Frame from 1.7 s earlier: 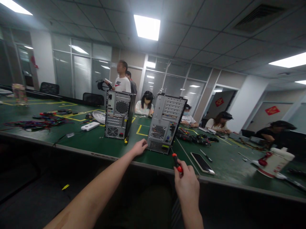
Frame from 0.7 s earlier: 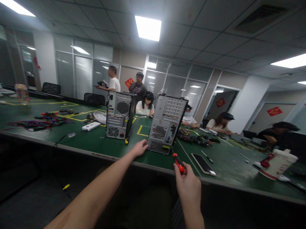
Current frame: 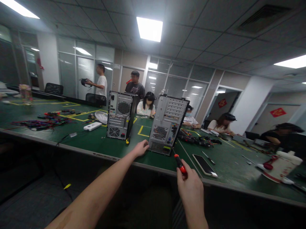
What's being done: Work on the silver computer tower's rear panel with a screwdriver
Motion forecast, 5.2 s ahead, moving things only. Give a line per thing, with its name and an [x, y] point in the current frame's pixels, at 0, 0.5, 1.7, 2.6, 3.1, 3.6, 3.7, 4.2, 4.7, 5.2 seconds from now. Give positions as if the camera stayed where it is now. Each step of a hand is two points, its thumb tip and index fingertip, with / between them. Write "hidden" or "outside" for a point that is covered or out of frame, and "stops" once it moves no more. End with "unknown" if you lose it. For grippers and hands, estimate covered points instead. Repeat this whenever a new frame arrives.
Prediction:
right hand: [180, 168]/[181, 160] [179, 165]/[182, 163] [179, 165]/[182, 165] [179, 167]/[181, 162] [179, 168]/[181, 160] [179, 165]/[182, 161] [179, 166]/[182, 160] [181, 168]/[182, 167] stops

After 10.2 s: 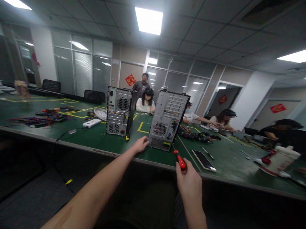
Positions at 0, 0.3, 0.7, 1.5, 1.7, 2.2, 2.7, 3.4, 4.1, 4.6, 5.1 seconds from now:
right hand: [179, 163]/[181, 160] [179, 162]/[182, 159] [176, 161]/[180, 162] [179, 162]/[182, 158] [177, 160]/[180, 163] [177, 160]/[181, 161] [178, 161]/[180, 163] [177, 161]/[180, 168] [180, 163]/[182, 160] [182, 164]/[183, 158] [181, 162]/[182, 161]

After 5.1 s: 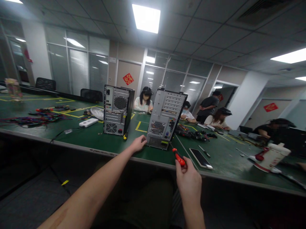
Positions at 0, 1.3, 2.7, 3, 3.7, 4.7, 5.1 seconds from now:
right hand: [178, 160]/[180, 159] [178, 161]/[180, 156] [175, 161]/[178, 165] [174, 160]/[178, 165] [176, 159]/[179, 165] [179, 161]/[181, 155] [177, 159]/[179, 167]

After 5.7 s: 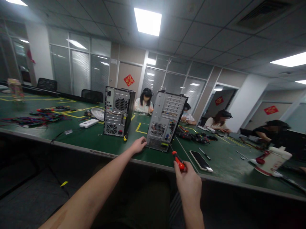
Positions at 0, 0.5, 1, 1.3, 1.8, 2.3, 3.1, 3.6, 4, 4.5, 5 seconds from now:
right hand: [177, 162]/[179, 165] [177, 161]/[179, 168] [179, 164]/[181, 160] [179, 161]/[179, 169] [176, 161]/[178, 172] [176, 162]/[179, 170] [178, 162]/[180, 167] [177, 161]/[179, 173] [181, 164]/[183, 157] [180, 160]/[181, 164] [182, 165]/[181, 159]

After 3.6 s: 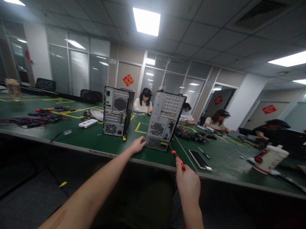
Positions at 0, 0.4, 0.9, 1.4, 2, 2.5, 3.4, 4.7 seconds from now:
right hand: [177, 160]/[178, 171] [180, 163]/[182, 156] [179, 159]/[180, 163] [181, 163]/[180, 158] [178, 163]/[179, 158] [179, 163]/[179, 158] [177, 161]/[178, 160] [178, 162]/[178, 156]

